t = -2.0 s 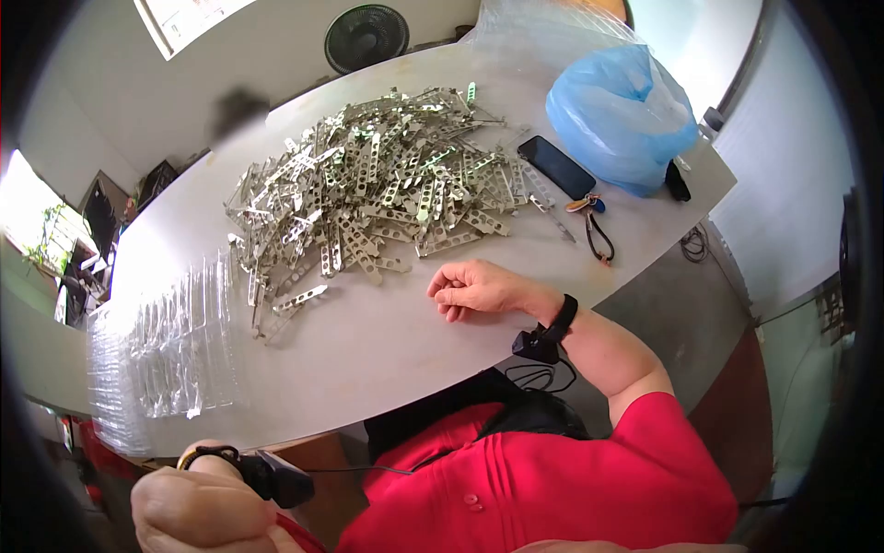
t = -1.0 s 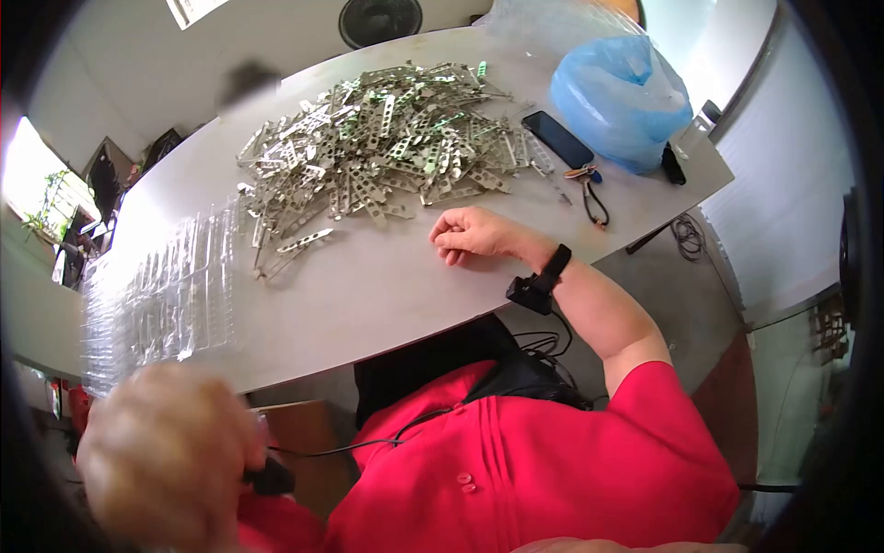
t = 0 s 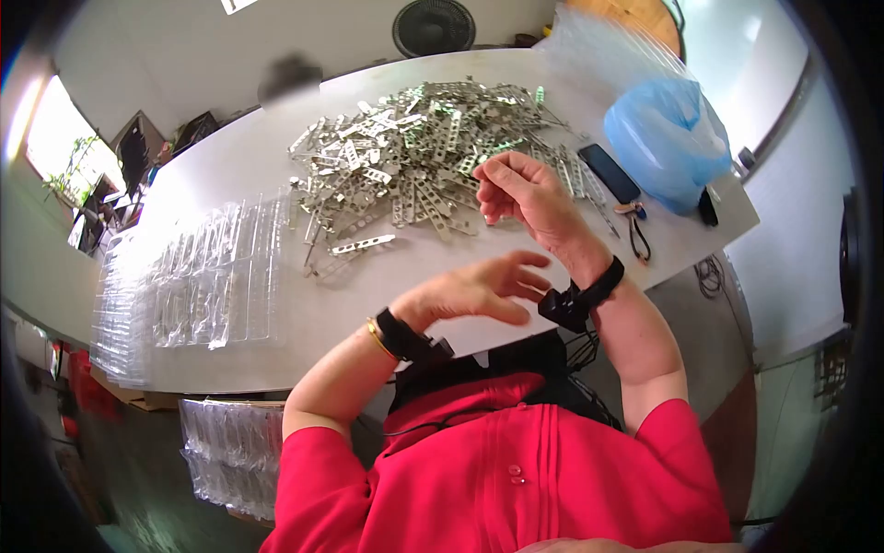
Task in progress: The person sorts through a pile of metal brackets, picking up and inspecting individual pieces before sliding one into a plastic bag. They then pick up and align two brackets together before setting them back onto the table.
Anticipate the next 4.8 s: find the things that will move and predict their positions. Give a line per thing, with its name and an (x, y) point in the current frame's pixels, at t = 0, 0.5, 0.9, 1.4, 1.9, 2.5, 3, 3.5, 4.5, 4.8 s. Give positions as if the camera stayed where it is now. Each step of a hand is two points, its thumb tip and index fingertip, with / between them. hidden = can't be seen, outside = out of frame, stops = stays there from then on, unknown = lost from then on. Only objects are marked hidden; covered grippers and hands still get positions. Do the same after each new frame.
perforated metal bracket: (312, 225) (312, 225) (312, 225) (315, 245) (330, 213) (455, 193) (454, 206) (454, 207) (456, 217) (454, 194)
left hand: (526, 320)/(548, 265) (513, 269)/(524, 258) (462, 231)/(468, 221) (304, 219)/(296, 225) (337, 216)/(333, 221) (453, 198)/(457, 201) (450, 206)/(453, 212) (450, 207)/(454, 212) (451, 209)/(457, 213) (387, 194)/(386, 196)
right hand: (491, 165)/(478, 179) (437, 183)/(438, 182) (432, 159)/(432, 161) (443, 150)/(438, 153) (465, 159)/(460, 165) (460, 179)/(458, 184) (455, 189)/(455, 197) (455, 191)/(455, 198) (451, 195)/(455, 202) (455, 182)/(463, 190)

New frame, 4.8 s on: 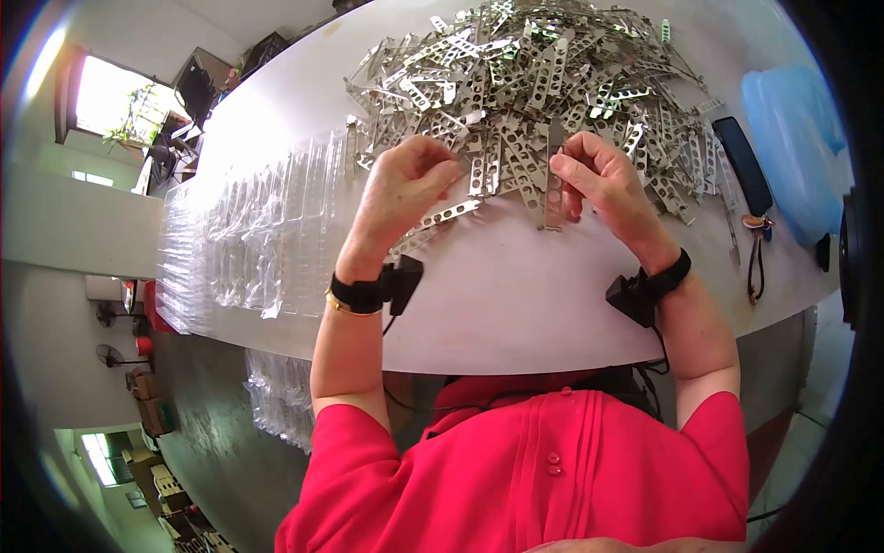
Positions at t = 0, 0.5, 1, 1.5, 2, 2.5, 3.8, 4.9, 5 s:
perforated metal bracket: (554, 177) (555, 182) (558, 175) (558, 170) (550, 170) (546, 171) (538, 184) (532, 191) (530, 186)
perforated metal bracket: (445, 214) (456, 211) (494, 193) (513, 193) (507, 200) (503, 200) (507, 209) stops
left hand: (458, 164)/(459, 163) (450, 218)/(443, 209) (488, 180)/(486, 185) (505, 178)/(504, 181) (503, 183)/(497, 184) (496, 185)/(488, 187) (492, 173)/(501, 171) stops
right hand: (557, 158)/(567, 170) (555, 161)/(563, 171) (558, 160)/(563, 169) (558, 157)/(561, 167) (557, 161)/(560, 171) (553, 162)/(556, 173) (545, 170)/(549, 177) stops

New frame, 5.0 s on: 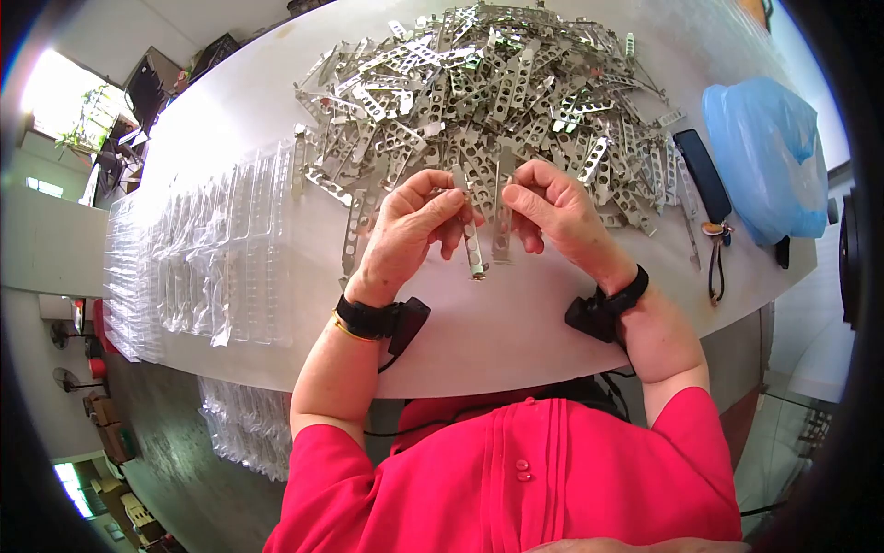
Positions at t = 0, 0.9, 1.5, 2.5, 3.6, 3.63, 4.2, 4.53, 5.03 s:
perforated metal bracket: (503, 209) (517, 198) (516, 196) (507, 206) (495, 224) stops
perforated metal bracket: (470, 227) (458, 224) (448, 220) (466, 227) (478, 228) stops
left hand: (452, 190)/(462, 184) (446, 186)/(465, 185) (436, 184)/(460, 180) (452, 191)/(460, 206) (466, 192)/(472, 204) stops
right hand: (509, 191)/(511, 201) (524, 191)/(495, 199) (528, 194)/(481, 190) (510, 202)/(499, 212) (494, 225)/(501, 228) stops

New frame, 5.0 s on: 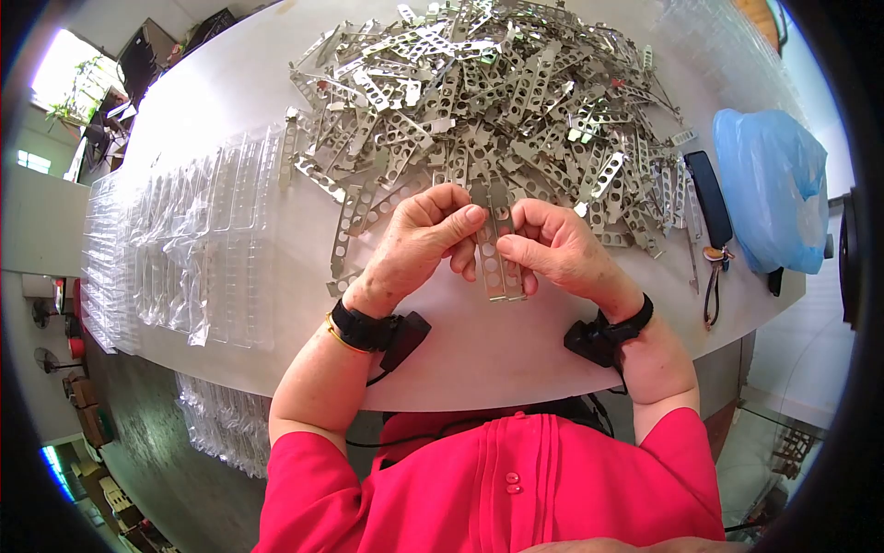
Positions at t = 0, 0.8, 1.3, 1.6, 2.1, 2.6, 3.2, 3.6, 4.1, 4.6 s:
perforated metal bracket: (505, 240) (505, 241) (506, 241) (506, 240) (507, 241) (507, 240) (507, 240) (508, 257) (504, 258) (517, 228)
left hand: (477, 206)/(479, 218) (477, 208)/(480, 214) (477, 206)/(482, 219) (478, 208)/(481, 214) (478, 206)/(481, 221) (477, 206)/(479, 222) (478, 210)/(482, 220) (487, 220)/(492, 232) (483, 217)/(488, 224) (479, 213)/(480, 195)

